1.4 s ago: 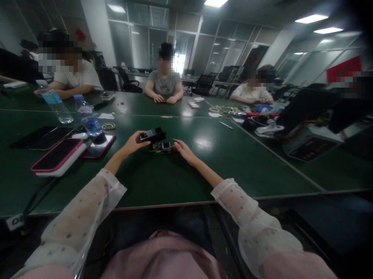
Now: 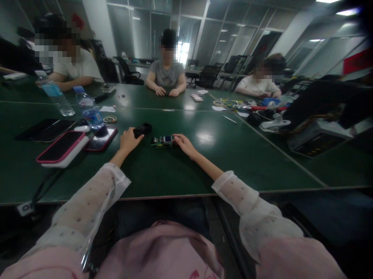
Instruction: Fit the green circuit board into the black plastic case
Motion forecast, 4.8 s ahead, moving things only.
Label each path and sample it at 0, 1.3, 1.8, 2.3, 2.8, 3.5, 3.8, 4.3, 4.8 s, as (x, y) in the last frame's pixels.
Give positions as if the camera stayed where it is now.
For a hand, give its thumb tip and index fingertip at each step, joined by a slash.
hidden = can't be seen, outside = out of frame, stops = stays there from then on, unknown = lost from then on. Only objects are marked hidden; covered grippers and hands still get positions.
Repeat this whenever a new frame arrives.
black plastic case: hidden (148, 125) (158, 136) (161, 141) stops

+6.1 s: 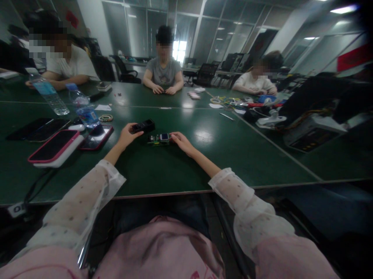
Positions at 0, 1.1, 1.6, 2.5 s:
black plastic case: (143, 127) (146, 128) (155, 131) (158, 138)
left hand: (143, 133)/(138, 125) (145, 136)/(141, 125) (152, 139)/(151, 126) (153, 147)/(156, 134)

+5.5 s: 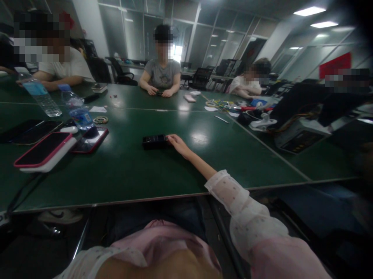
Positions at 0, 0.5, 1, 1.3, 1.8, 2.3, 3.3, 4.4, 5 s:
black plastic case: (156, 142) (156, 142) (156, 142) (156, 142) (156, 141) (153, 139) (140, 132) (150, 134) (156, 141)

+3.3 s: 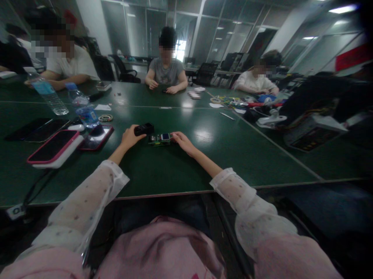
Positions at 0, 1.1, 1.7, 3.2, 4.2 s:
black plastic case: (144, 129) (154, 131) (161, 139) (160, 137) (158, 136)
left hand: (145, 135)/(139, 127) (154, 138)/(153, 127) (159, 146)/(158, 135) (147, 138)/(149, 132) (146, 140)/(149, 136)
right hand: (173, 134)/(170, 134) (173, 134)/(171, 134) (173, 134)/(170, 134) (160, 143)/(159, 132) (162, 142)/(162, 131)

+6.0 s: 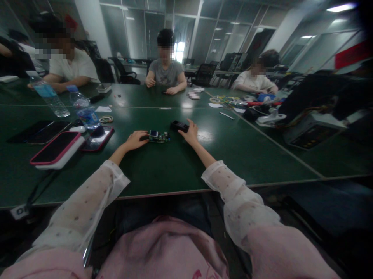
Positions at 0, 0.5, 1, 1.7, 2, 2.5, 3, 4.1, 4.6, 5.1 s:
black plastic case: (180, 127) (174, 124) (162, 132) (159, 137) stops
left hand: (148, 141)/(150, 136) (148, 141)/(150, 136) (148, 141)/(149, 136) (145, 138)/(149, 135) (145, 133)/(149, 132) (147, 133)/(150, 132) (154, 137)/(153, 133) (154, 147)/(153, 133) stops
right hand: (180, 131)/(187, 120) (175, 129)/(180, 122) (164, 137)/(167, 128) (163, 144)/(163, 132) stops

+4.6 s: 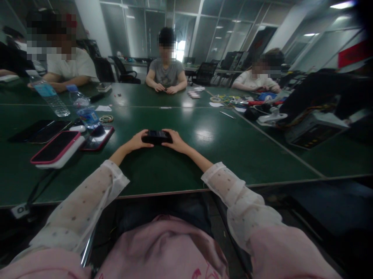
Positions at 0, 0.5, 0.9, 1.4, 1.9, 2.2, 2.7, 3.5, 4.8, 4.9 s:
black plastic case: (159, 136) (159, 137) (165, 128) (176, 124) (175, 128) (176, 128) (175, 128) (159, 136) stops
left hand: (153, 146)/(153, 132) (153, 146)/(152, 133) (153, 145)/(152, 133) (154, 144)/(153, 135) (145, 130)/(149, 129) (147, 138)/(148, 133) stops
right hand: (163, 144)/(162, 131) (162, 144)/(162, 132) (167, 135)/(170, 125) (177, 130)/(182, 122) (176, 129)/(183, 123) (177, 128)/(182, 124) (177, 132)/(181, 125) (163, 142)/(164, 130) stops

